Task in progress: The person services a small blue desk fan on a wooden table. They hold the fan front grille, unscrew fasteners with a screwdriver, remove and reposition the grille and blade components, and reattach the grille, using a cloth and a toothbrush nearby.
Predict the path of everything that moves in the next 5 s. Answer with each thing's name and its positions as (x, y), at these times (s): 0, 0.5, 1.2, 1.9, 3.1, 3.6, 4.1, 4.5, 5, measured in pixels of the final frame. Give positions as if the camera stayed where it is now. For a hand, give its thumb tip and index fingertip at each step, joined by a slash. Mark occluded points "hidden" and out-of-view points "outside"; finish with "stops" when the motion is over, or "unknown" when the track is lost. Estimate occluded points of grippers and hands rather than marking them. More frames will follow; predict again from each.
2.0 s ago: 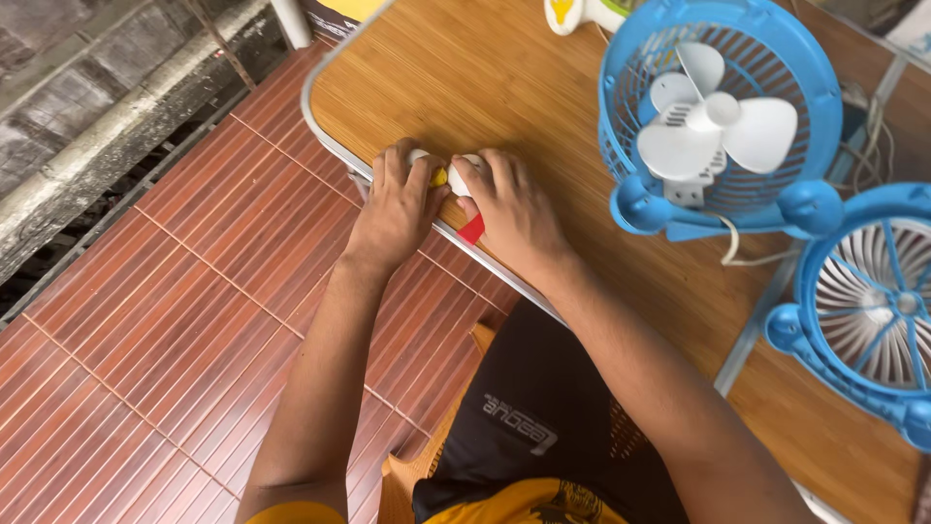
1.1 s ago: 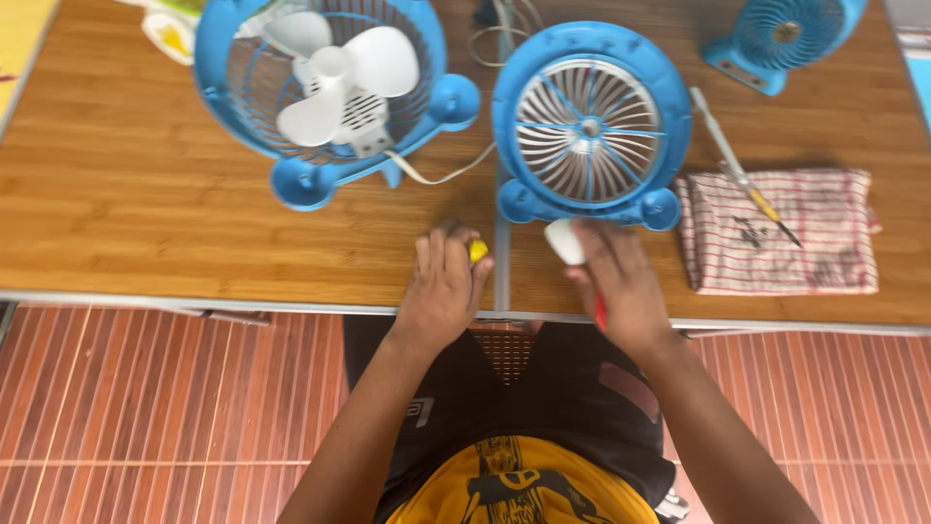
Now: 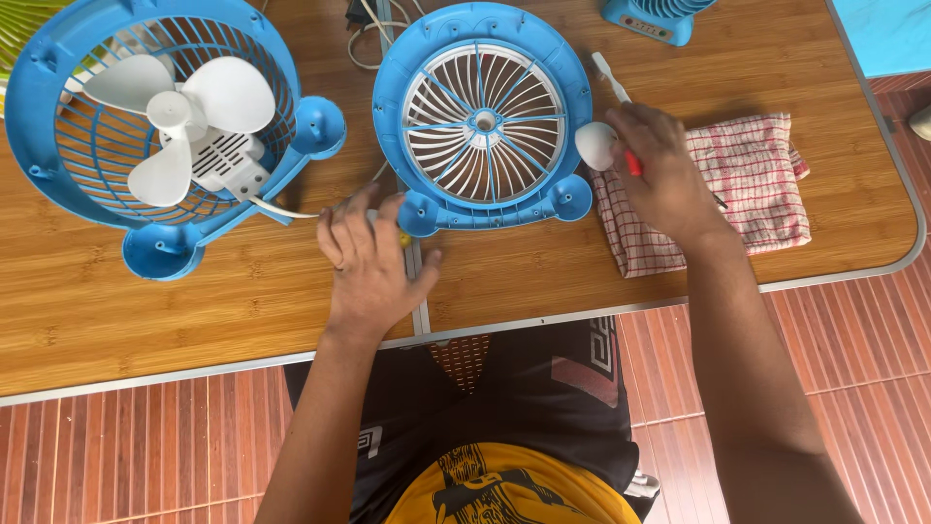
blue and white fan front grille: (484, 121) (484, 121) (479, 118) (470, 93) (500, 98) (492, 97) (472, 44) (424, 10) (481, 38)
white plastic dome cap: (595, 144) (596, 145) (600, 155) (604, 166) (615, 165) (581, 178) (584, 168) stops
red plastic strip: (633, 163) (647, 74) (640, 116) (640, 116) (640, 116) (640, 116) (610, 108) (593, 98) (570, 137)
left hand: (436, 249)/(397, 196) (532, 234)/(518, 180) (534, 222)/(513, 175) (528, 178)/(501, 144) (553, 187)/(529, 151) (542, 187)/(519, 149) (494, 124)/(470, 95) (398, 61)/(391, 60) (371, 106)/(352, 71)
right hand: (618, 151)/(611, 113) (646, 82)/(642, 59) (589, 160)/(593, 132) (603, 185)/(617, 143) (663, 142)/(610, 132) (562, 192)/(594, 152) (624, 122)/(629, 97) (613, 100)/(619, 91) (541, 147)/(539, 153)

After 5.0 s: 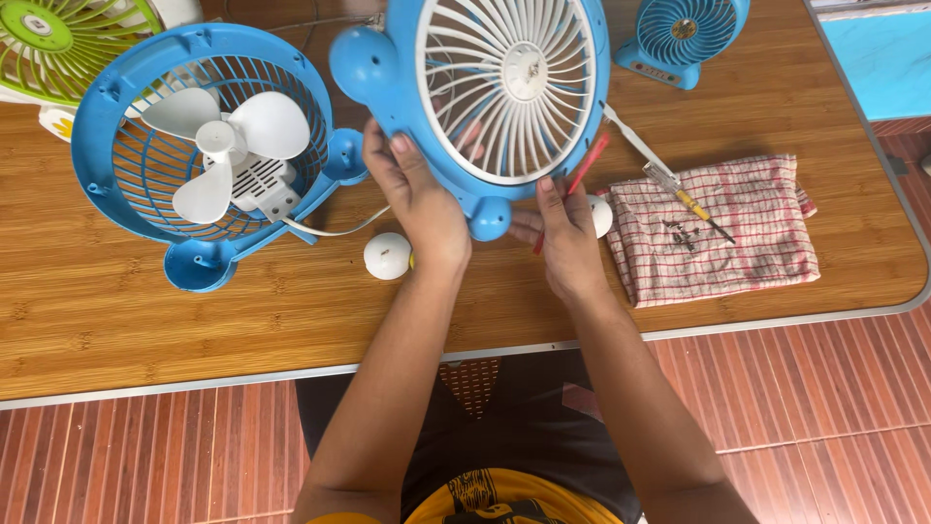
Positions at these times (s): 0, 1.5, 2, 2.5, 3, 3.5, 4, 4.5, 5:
blue and white fan front grille: (502, 82) (492, 141) stops
small yellow plastic knob: (412, 261) (412, 261) hidden hidden hidden hidden hidden (422, 263) (432, 263)
red plastic strip: (582, 172) (580, 129) (534, 134) (487, 168) (478, 227) stops
left hand: (399, 140)/(383, 107) (450, 236)/(405, 234) (448, 238)/(405, 231) (442, 238)/(414, 206) (442, 239)/(413, 207) (447, 239)/(413, 207) (444, 237)/(412, 208) (428, 270)/(418, 247) (429, 273)/(416, 260)
right hand: (554, 180)/(553, 186) (561, 150)/(583, 160) (545, 158)/(548, 148) (507, 184)/(511, 168) (521, 242)/(505, 227) (512, 246)/(495, 231) (498, 244)/(494, 233) (501, 244)/(493, 231) (499, 247)/(496, 219)

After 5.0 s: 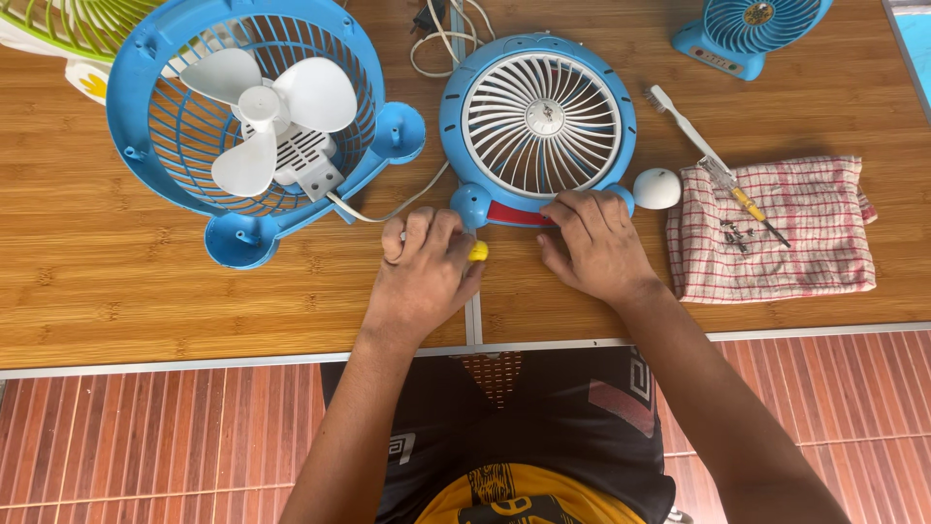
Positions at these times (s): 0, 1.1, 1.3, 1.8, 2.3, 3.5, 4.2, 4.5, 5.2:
small yellow plastic knob: (477, 250) (558, 209) (553, 216) (549, 215) stops
left hand: (473, 260)/(461, 247) (543, 216)/(556, 173) (541, 218)/(546, 174) (541, 208)/(528, 163) (498, 227)/(488, 179) (499, 224)/(483, 198) (499, 223)/(482, 199) (499, 225)/(482, 200) (512, 228)/(478, 161)
right hand: (545, 237)/(548, 208) (560, 223)/(562, 193) (558, 230)/(562, 204) (549, 224)/(557, 203) (545, 227)/(549, 205) (542, 232)/(545, 212) (543, 231)/(544, 209) (544, 230)/(543, 210) (550, 224)/(553, 215)

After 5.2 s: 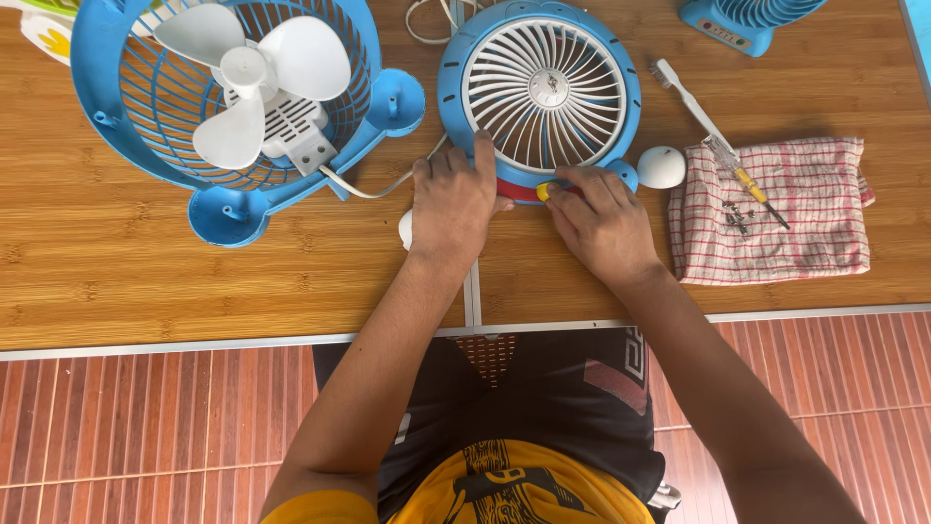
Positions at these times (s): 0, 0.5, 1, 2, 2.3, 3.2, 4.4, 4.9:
blue and white fan front grille: (543, 98) (547, 77) (544, 8) (575, 87) (556, 107) (541, 113) stops
small yellow plastic knob: (545, 191) (580, 164) hidden hidden hidden hidden hidden hidden
red plastic strip: (519, 191) (551, 164) (577, 72) hidden hidden hidden hidden hidden
left hand: (512, 207)/(477, 136) (542, 181)/(504, 121) (549, 133)/(480, 49) (598, 234)/(632, 167) (568, 236)/(584, 197) (555, 227)/(565, 214) (574, 230)/(575, 185) (572, 231)/(570, 183)
right hand: (552, 203)/(556, 194) (580, 178)/(594, 159) (594, 107)/(607, 71) (661, 153)/(705, 114) (617, 191)/(625, 172) (724, 220)/(727, 206) (634, 214)/(634, 206) (582, 223)/(582, 209)

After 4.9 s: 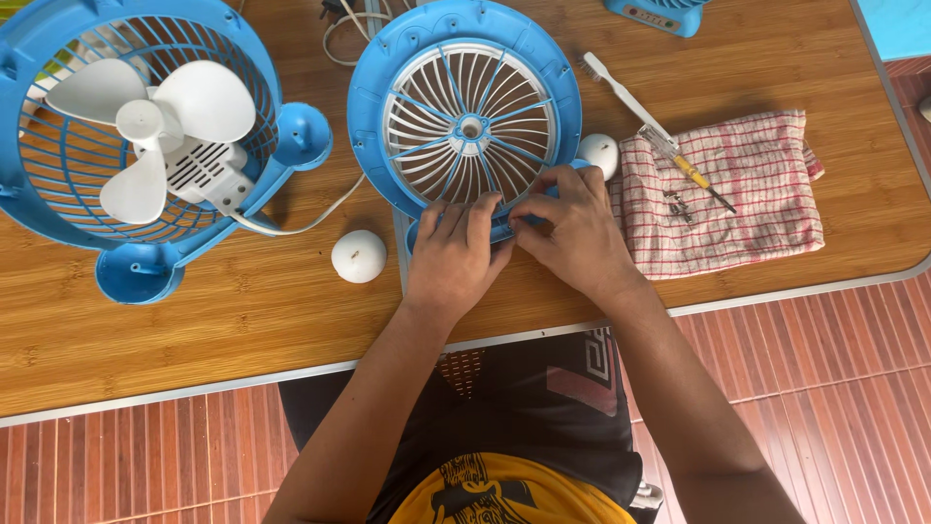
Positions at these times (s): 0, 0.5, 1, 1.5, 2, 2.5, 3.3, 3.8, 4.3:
clear and yellow screwdriver: (688, 169) (688, 169) (688, 169) (688, 169) (672, 152) (657, 135) (555, 196) (560, 189) (548, 194)
left hand: (510, 241)/(494, 195) (506, 242)/(493, 214) (508, 243)/(496, 228) (508, 243)/(497, 224) (506, 240)/(496, 218) (507, 241)/(494, 218) (507, 244)/(493, 229) stops
right hand: (519, 232)/(517, 218) (515, 229)/(521, 218) (513, 229)/(523, 218) (515, 227)/(521, 215) (653, 137)/(667, 113) (647, 131)/(656, 123) (542, 198)/(568, 160) (538, 201)/(605, 132) (530, 206)/(591, 138)

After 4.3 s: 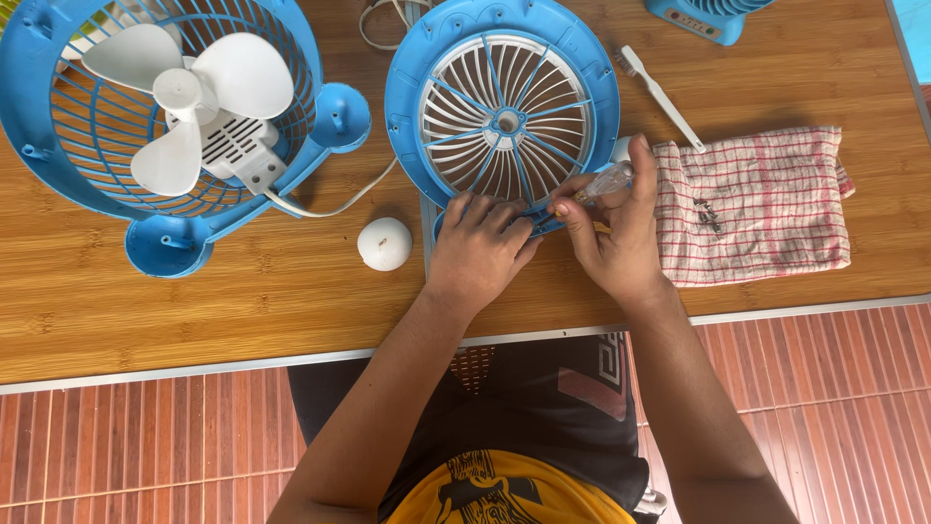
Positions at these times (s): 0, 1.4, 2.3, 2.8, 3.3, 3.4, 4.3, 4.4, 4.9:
clear and yellow screwdriver: (588, 194) (557, 208) (549, 212) (553, 208) (555, 211) (555, 211) (554, 213) (552, 217) (550, 222)
right hand: (564, 204)/(638, 140) (565, 209)/(562, 155) (561, 220)/(556, 172) (561, 211)/(555, 169) (565, 208)/(556, 171) (564, 201)/(568, 161) (558, 219)/(553, 164) (555, 218)/(560, 172) (552, 233)/(554, 176)

